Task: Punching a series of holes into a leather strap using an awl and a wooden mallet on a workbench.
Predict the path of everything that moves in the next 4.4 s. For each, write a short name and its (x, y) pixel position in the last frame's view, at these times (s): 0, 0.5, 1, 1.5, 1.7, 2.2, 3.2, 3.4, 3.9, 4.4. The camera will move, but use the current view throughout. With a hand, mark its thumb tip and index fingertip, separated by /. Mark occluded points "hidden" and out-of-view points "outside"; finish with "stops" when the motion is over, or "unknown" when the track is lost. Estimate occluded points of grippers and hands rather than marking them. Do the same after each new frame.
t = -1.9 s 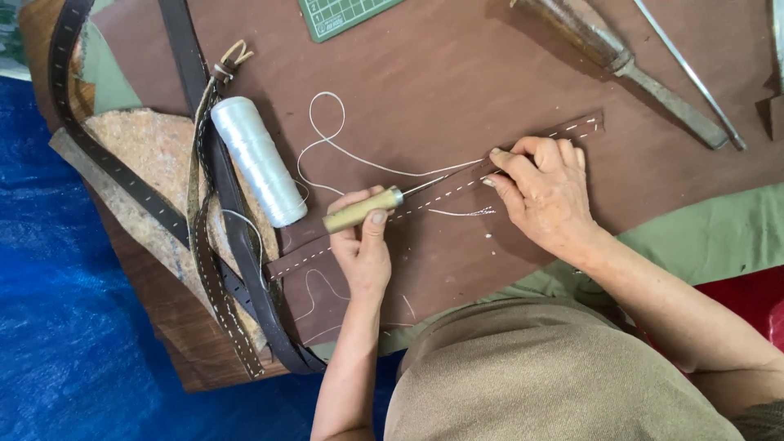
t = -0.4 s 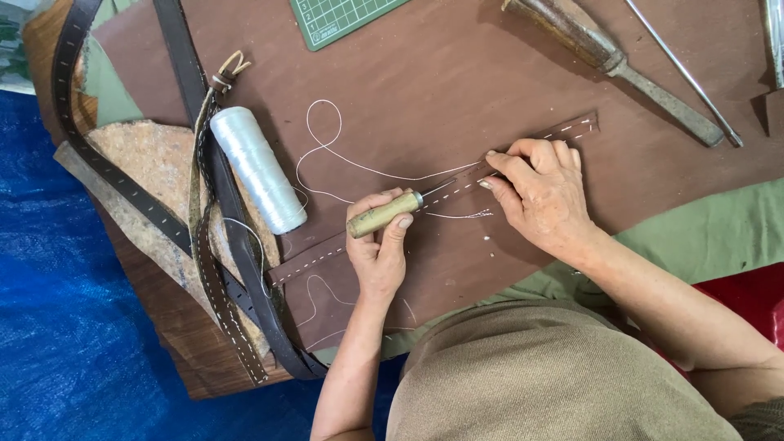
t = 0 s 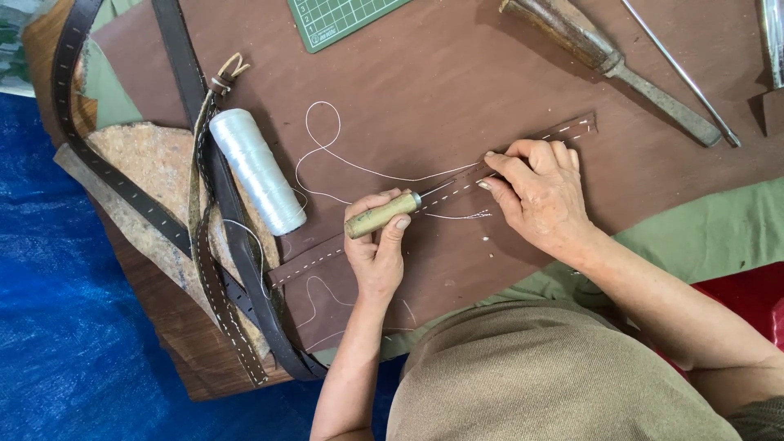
wooden-handled awl: (393, 209) (395, 211) (395, 212) (426, 196) (441, 195) (433, 190) (419, 182) (410, 186) (387, 193) (370, 210)
wooden-handled chisel used as mallet: (610, 64) (610, 64) (610, 64) (610, 64) (594, 46) (487, 198) (630, 65) stops
brown leather strap with white stitching and grey back: (439, 196) (438, 198) (439, 195) (470, 188) (470, 188) (470, 188) (470, 188) (455, 189) (436, 191) (435, 190)
left hand: (403, 214)/(385, 201) (406, 214)/(388, 201) (409, 214)/(388, 203) (455, 196)/(435, 180) (468, 194)/(451, 180) (453, 205)/(464, 202) (458, 189)/(430, 176) (447, 189)/(420, 178) (389, 194)/(376, 181) (374, 213)/(356, 204)
right hand: (488, 181)/(487, 159) (488, 180)/(487, 159) (489, 181)/(486, 161) (538, 140)/(538, 129) (574, 75)/(610, 29) (516, 240)/(517, 199) (485, 188)/(493, 153) (474, 194)/(480, 158) stops

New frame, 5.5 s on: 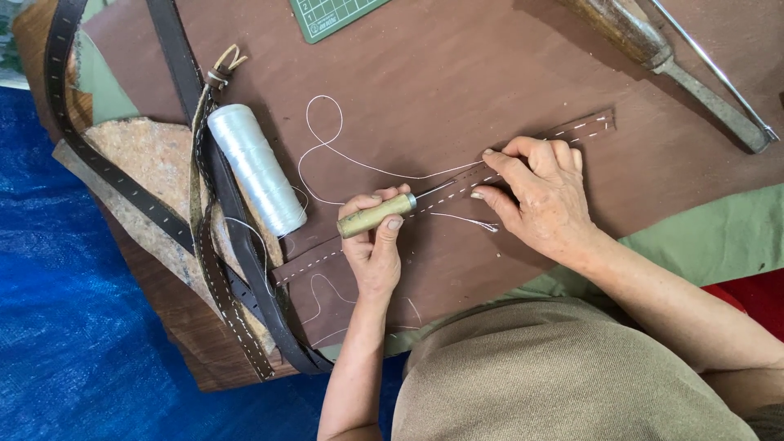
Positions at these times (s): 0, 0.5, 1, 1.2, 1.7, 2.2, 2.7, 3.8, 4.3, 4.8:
wooden-handled awl: (388, 211) (397, 215) (428, 219) (430, 208) (438, 206) (436, 198) hidden hidden (509, 179) (536, 184)
wooden-handled chisel used as mallet: (662, 62) (662, 62) (662, 62) (637, 48) (499, 203) outside outside stops
brown leather strap with white stitching and grey back: (443, 195) (445, 194) (465, 192) (465, 192) (465, 192) (465, 192) (465, 192) (365, 245) (367, 251) (376, 253)
left hand: (394, 214)/(375, 204) (416, 216)/(395, 206) (455, 218)/(442, 192) (461, 212)/(449, 192) (460, 206)/(463, 198) (470, 211)/(457, 185) (441, 201)/(428, 186) (459, 188)/(445, 159) (461, 192)/(450, 169) (469, 179)/(456, 158)
right hand: (481, 188)/(486, 156) (480, 189)/(487, 156) (556, 112)/(576, 82) (614, 67)/(658, 30) (517, 229)/(503, 172) (659, 9)/outside (441, 252)/(402, 254) (481, 224)/(468, 221) (500, 195)/(550, 179) (554, 202)/(541, 174)

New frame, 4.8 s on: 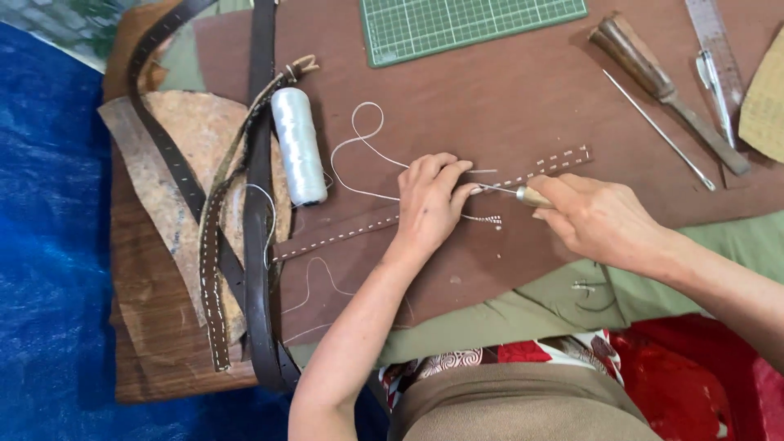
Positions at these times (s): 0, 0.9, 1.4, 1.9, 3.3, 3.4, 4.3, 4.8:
wooden-handled awl: (529, 196) (570, 81) (510, 87) (529, 67) (502, 95) (513, 83) (519, 149) (527, 159)
brown leather strap with white stitching and grey back: (392, 219) (419, 214) (452, 136) (428, 129) (452, 160) (448, 161) (438, 158) (438, 165)
left hand: (476, 186)/(468, 166) (492, 192)/(482, 166) (454, 143)/(456, 137) (431, 125)/(435, 133) (456, 144)/(459, 137) (446, 140)/(449, 139) (443, 130)/(447, 118) (454, 134)/(450, 113)
right hand: (543, 213)/(534, 187) (561, 101)/(573, 86) (499, 120)/(506, 113) (512, 103)/(514, 95) (490, 118)/(489, 113) (502, 99)/(507, 84) (497, 127)/(482, 129) (482, 129)/(465, 115)

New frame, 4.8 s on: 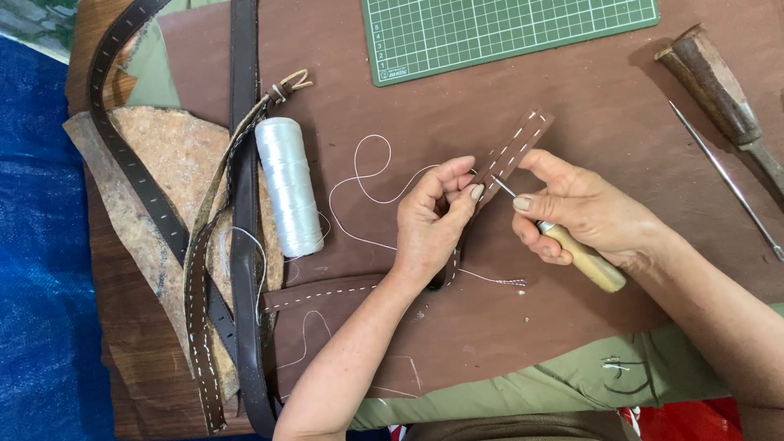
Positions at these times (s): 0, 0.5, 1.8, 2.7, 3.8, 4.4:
brown leather strap with white stitching and grey back: (454, 255) (456, 257) (471, 195) (496, 237) (542, 273) (559, 264)
left hand: (475, 191)/(471, 163) (479, 192)/(482, 173) (481, 196)/(491, 166) (527, 247)/(532, 241) (560, 269)/(558, 281) (572, 266)/(568, 280)
right hand: (512, 200)/(490, 171) (512, 205)/(488, 180) (512, 207)/(504, 180) (542, 240)/(543, 216) (588, 249)/(580, 261) (596, 252)/(607, 276)

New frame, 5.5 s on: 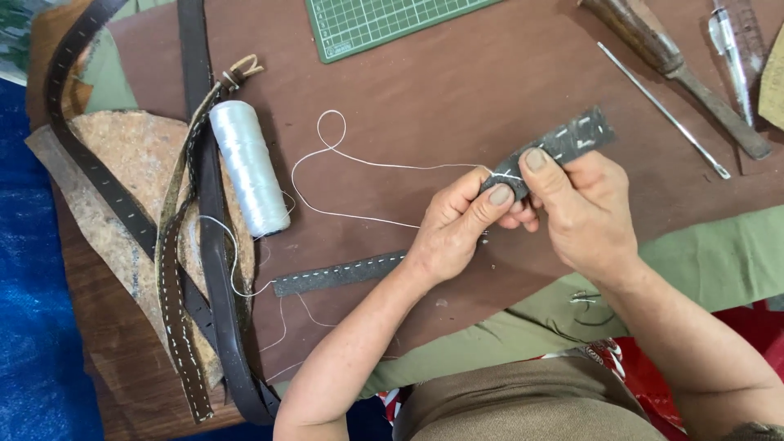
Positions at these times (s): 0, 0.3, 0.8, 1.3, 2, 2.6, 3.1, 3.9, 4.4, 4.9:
brown leather strap with white stitching and grey back: (490, 190) (488, 184) (490, 194) (481, 186) (490, 202) (487, 202) (454, 224) (446, 210) stops
left hand: (519, 186)/(530, 205) (505, 184)/(517, 206) (509, 188)/(515, 210) (506, 188)/(522, 210) (516, 200)/(518, 217) (508, 197)/(503, 215) (449, 175)/(446, 199) (407, 146)/(412, 105) (422, 165)/(425, 155) (403, 155)/(406, 145)
right hand: (527, 147)/(520, 190) (531, 146)/(513, 195) (547, 152)/(522, 195) (532, 147)/(518, 195) (545, 167)/(529, 204) (541, 165)/(531, 202) (506, 195)/(493, 150) (504, 205)/(489, 185) stops

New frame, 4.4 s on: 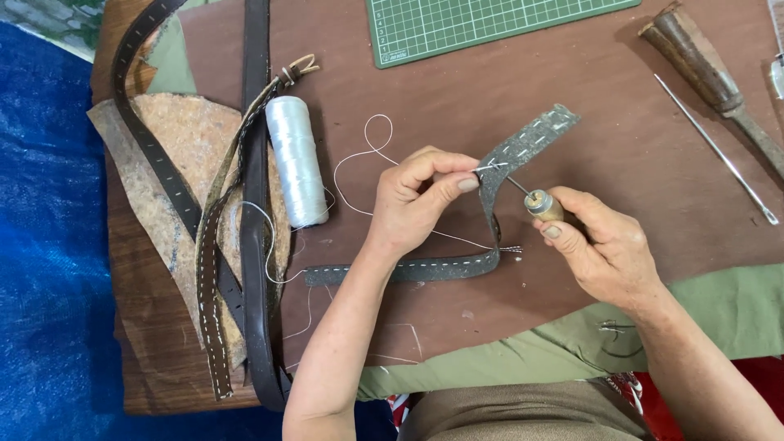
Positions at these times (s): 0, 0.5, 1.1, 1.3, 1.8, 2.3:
wooden-handled awl: (541, 205) (537, 206) (539, 207) (535, 211) (525, 224) (522, 221)
left hand: (473, 180)/(478, 170) (457, 168)/(461, 158) (464, 165)/(469, 163) (463, 165)/(471, 164) (463, 171)/(466, 172) (472, 182)/(475, 183)
right hand: (548, 224)/(540, 207) (544, 223)/(539, 204) (546, 225)/(545, 206) (541, 229)/(538, 209) (532, 241)/(529, 220) (526, 237)/(523, 221)

